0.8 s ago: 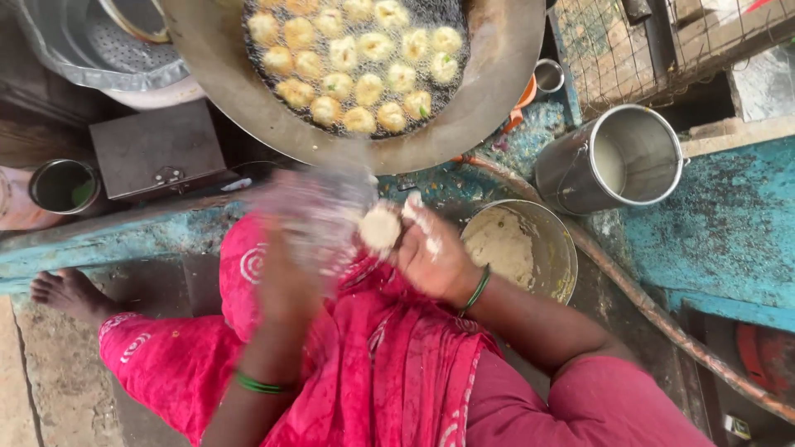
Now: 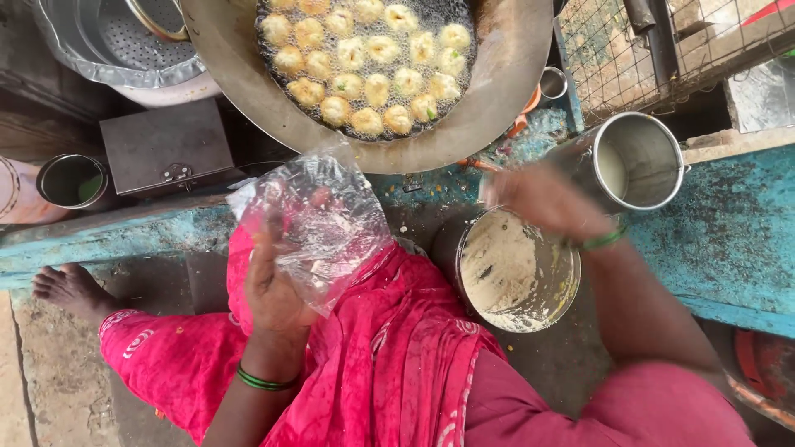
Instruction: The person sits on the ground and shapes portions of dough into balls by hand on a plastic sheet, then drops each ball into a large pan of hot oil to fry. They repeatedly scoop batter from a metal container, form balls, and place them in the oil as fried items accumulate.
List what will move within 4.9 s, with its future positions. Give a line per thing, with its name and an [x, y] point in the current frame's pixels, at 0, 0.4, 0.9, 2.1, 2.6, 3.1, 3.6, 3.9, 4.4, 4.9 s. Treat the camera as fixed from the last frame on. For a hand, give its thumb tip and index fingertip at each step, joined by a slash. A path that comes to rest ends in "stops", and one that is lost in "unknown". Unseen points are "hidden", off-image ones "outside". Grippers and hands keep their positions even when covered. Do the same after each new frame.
clear plastic sheet: [316, 226] [327, 225] [323, 218] [335, 222] [278, 219] [296, 235] [331, 231] [328, 225] [327, 216] [359, 219]
pale dough ball: hidden hidden [498, 302] [351, 227] [390, 162] hidden hidden hidden hidden hidden
left hand: [261, 233]/[283, 188] [281, 230]/[301, 187] [275, 219]/[296, 177] [302, 227]/[336, 198] [228, 229]/[256, 184] [245, 237]/[277, 203] [288, 227]/[312, 192] [281, 223]/[305, 184] [280, 212]/[306, 177] [306, 212]/[334, 179]
right hand: [500, 198]/[497, 207] [462, 291]/[466, 289] [494, 301]/[501, 303] [393, 232]/[376, 213] [408, 161]/[390, 166] [396, 32]/[390, 38] [497, 265]/[502, 265] [464, 289]/[464, 292] [500, 292]/[500, 291] [426, 250]/[398, 232]

